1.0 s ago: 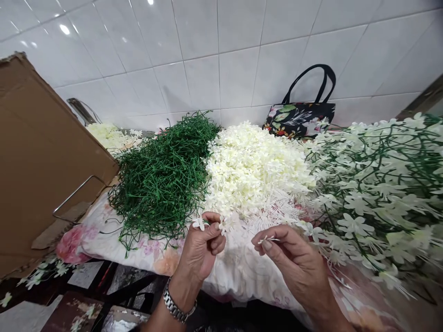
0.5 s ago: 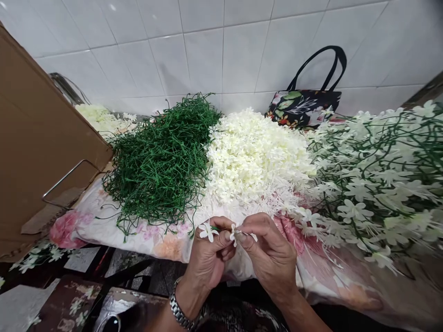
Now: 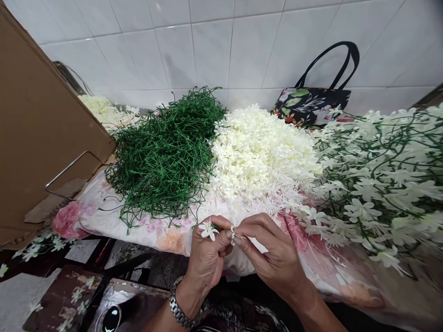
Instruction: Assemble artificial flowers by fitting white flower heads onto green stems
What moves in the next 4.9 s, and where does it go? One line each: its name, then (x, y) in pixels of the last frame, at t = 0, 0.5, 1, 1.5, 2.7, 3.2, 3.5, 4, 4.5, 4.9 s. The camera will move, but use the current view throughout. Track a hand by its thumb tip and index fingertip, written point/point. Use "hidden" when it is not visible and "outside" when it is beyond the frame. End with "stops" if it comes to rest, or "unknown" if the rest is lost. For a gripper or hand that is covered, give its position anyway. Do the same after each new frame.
green stem with white flower heads: (217, 231) (218, 236) (220, 236) (221, 234) (234, 248) (236, 247) (236, 247) (233, 244) stops
small white stamen piece: (238, 236) (237, 236) (240, 234) (257, 233) (249, 241) (246, 238) (245, 237) (241, 236) (241, 236) (245, 232)
left hand: (237, 231)/(225, 234) (236, 231)/(231, 236) (234, 233)/(231, 235) (232, 228)/(242, 227) (234, 246)/(243, 252) (234, 247)/(241, 252) (231, 248)/(239, 254) (227, 250)/(235, 251) (228, 248)/(234, 249) (231, 244)/(233, 249)
right hand: (241, 236)/(233, 233) (242, 237)/(234, 235) (241, 235)/(238, 237) (256, 233)/(253, 236) (256, 240)/(249, 246) (253, 238)/(249, 247) (251, 237)/(246, 244) (248, 235)/(242, 244) (248, 236)/(241, 243) (249, 242)/(244, 231)

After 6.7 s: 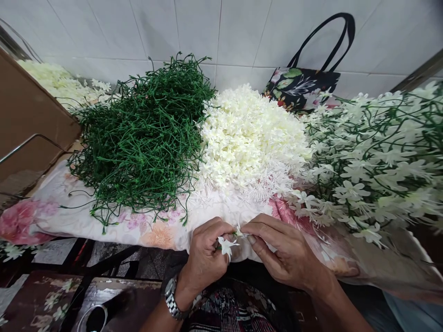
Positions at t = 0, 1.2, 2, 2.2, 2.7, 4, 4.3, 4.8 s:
green stem with white flower heads: (230, 241) (234, 243) (234, 244) (235, 246) (237, 243) (224, 241) (221, 244) (220, 237)
left hand: (226, 237)/(236, 242) (222, 245)/(235, 250) (222, 243)/(239, 239) (223, 243)/(239, 239) (221, 242)/(242, 237) (230, 233)/(237, 242) (230, 235)/(234, 244) (228, 229)/(232, 236)
right hand: (255, 237)/(240, 234) (247, 233)/(239, 243) (252, 237)/(244, 236) (253, 236)/(244, 237) (251, 230)/(245, 237) (248, 237)/(241, 242) (248, 242)/(240, 244) (243, 230)/(236, 236)

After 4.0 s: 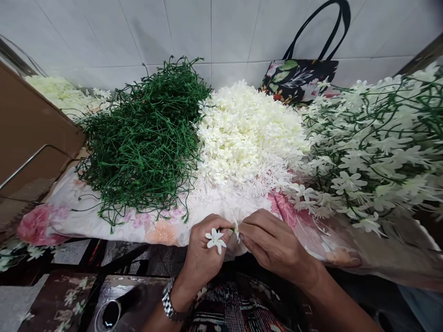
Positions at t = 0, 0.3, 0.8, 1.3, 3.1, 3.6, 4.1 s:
green stem with white flower heads: (223, 236) (219, 239) (219, 233) (219, 229) (218, 225) (220, 230) (220, 229)
small white stamen piece: (240, 232) (241, 234) (237, 227) (232, 224) hidden (232, 222) (232, 223)
left hand: (229, 229)/(235, 237) (228, 230)/(232, 238) (226, 224)/(231, 231) (222, 223)/(229, 231) stops
right hand: (245, 232)/(238, 236) (244, 236)/(236, 238) (240, 225)/(233, 231) (236, 223)/(229, 228) unknown

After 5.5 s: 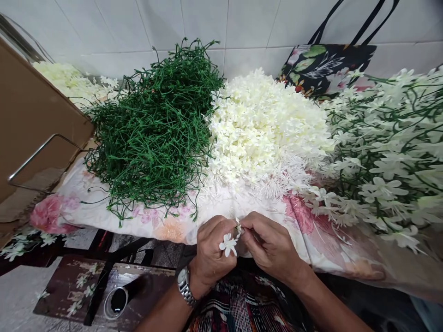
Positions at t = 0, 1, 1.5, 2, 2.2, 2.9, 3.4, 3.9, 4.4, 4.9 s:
green stem with white flower heads: (232, 239) (222, 228) (218, 223) (223, 228) (228, 232) (220, 223) (222, 226) (217, 224) (216, 224) (216, 230)
small white stamen piece: (242, 229) (240, 229) (237, 225) (243, 225) (244, 225) (242, 221) (242, 229) (233, 224) (229, 223) (237, 226)
left hand: (230, 230)/(240, 238) (232, 229)/(231, 240) (231, 221)/(229, 234) (230, 228)/(234, 233) (226, 231)/(236, 236) (227, 224)/(229, 232) (231, 229)/(229, 239) (227, 221)/(225, 234) (224, 223)/(225, 231) (224, 224)/(229, 233)
right hand: (246, 227)/(239, 232) (245, 228)/(237, 236) (242, 224)/(235, 233) (247, 224)/(242, 232) (246, 223)/(241, 232) (246, 222)/(241, 225) (246, 228)/(236, 233) (239, 223)/(233, 232) (235, 223)/(225, 230) (242, 226)/(236, 232)

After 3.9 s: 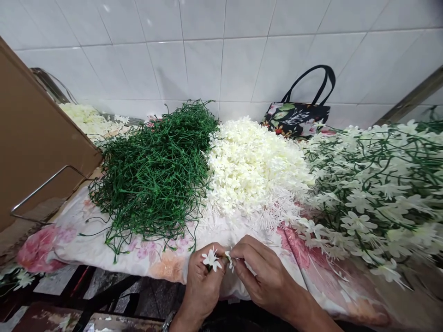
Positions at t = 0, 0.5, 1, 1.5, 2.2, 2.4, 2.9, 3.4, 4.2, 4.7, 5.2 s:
green stem with white flower heads: (218, 259) (217, 259) (217, 267) (225, 269) (226, 263) (220, 259) (218, 263) (223, 262) (223, 257) (222, 258) (221, 261)
small white stamen piece: (233, 259) (229, 258) (237, 262) (240, 258) (237, 255) (238, 254) (243, 268) (243, 265) (239, 260) stops
left hand: (228, 257)/(226, 271) (225, 258)/(226, 268) (225, 260)/(230, 270) (225, 262)/(236, 265) (224, 263)/(235, 266) (223, 258)/(228, 263) (233, 268)/(230, 272) (236, 266)/(232, 271) (233, 262)/(232, 269) (233, 263)/(232, 267) (231, 263)/(229, 266)
right hand: (239, 259)/(234, 269) (236, 259)/(226, 266) (242, 262)/(236, 269) (244, 257)/(239, 267) (241, 255)/(237, 264) (244, 259)/(241, 262) (253, 269)/(244, 262) (247, 266)/(241, 272) (245, 259)/(236, 267) (247, 261)/(240, 262) (292, 246)/(283, 238)

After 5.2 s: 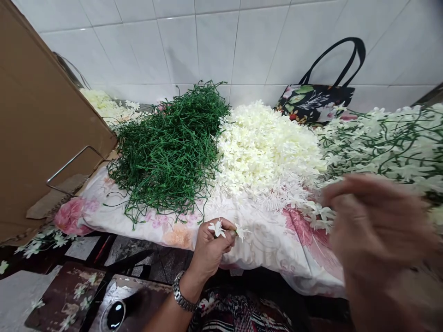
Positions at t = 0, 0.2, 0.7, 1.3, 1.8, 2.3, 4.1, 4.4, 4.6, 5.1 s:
green stem with white flower heads: (226, 231) (225, 231) (227, 237) (231, 241) (234, 241) (236, 238) hidden hidden hidden hidden
small white stamen piece: (246, 231) (245, 232) (252, 240) (253, 241) (251, 239) (250, 237) hidden hidden hidden hidden
left hand: (236, 232)/(234, 235) (236, 232)/(233, 235) (238, 238)/(237, 242) (242, 239)/(243, 251) (240, 238)/(244, 246) (238, 238)/(242, 248) (230, 231)/(240, 229) (206, 222)/(213, 217) (190, 216)/(196, 212) (204, 220)/(214, 219)
right hand: (296, 219)/(287, 213) (274, 230)/(269, 225) (263, 243)/(260, 240) (254, 243)/(252, 245) (254, 239)/(250, 244) (252, 236)/(248, 245) (398, 175)/(392, 159) (284, 191)/(277, 200) (268, 207)/(264, 217) (265, 207)/(258, 208)

